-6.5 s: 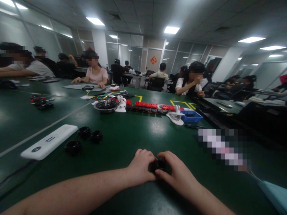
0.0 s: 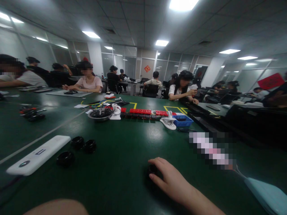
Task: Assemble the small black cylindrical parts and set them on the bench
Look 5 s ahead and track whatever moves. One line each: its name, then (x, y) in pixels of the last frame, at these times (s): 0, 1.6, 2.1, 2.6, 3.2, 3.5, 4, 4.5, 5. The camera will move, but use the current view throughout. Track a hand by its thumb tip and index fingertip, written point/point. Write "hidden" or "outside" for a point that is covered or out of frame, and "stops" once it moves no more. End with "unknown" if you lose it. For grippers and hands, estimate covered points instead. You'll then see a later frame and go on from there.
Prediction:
right hand: (134, 175)/(129, 162) (136, 163)/(132, 159) (139, 163)/(134, 158) (139, 163)/(135, 158) (139, 160)/(140, 168) (137, 161)/(136, 167) (138, 158)/(141, 166) (151, 157)/(161, 171) (132, 174)/(133, 165)

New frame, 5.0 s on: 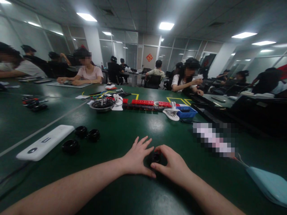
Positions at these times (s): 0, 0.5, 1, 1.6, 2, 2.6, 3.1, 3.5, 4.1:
small black cylindrical part: (156, 158) (153, 161) (150, 158) (152, 158) stops
left hand: (137, 174)/(139, 146) (132, 170)/(135, 153) (135, 168)/(136, 154) (135, 168)/(135, 155) (135, 169)/(135, 154) (135, 170)/(135, 155) (135, 170)/(134, 155) (135, 170)/(135, 153) (135, 169)/(133, 156)
right hand: (136, 161)/(136, 152) (135, 169)/(130, 149) (135, 161)/(130, 152) (137, 164)/(132, 149) (134, 166)/(130, 147) (136, 164)/(132, 147) (135, 166)/(132, 147) (135, 165)/(131, 146) (136, 162)/(134, 145)

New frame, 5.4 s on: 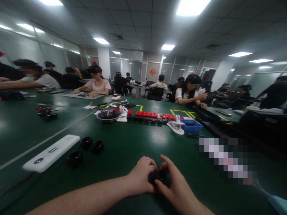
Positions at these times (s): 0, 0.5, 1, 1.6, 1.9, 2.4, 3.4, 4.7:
right hand: (143, 180)/(142, 156) (141, 183)/(137, 166) (141, 185)/(137, 165) (143, 184)/(139, 168) (144, 185)/(136, 168) (145, 183)/(137, 165) (145, 184)/(138, 166) (144, 187)/(137, 163)

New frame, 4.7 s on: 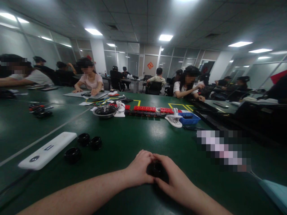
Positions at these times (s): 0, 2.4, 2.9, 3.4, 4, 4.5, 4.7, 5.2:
small black cylindrical part: (156, 168) (160, 173) (157, 170) (154, 168) stops

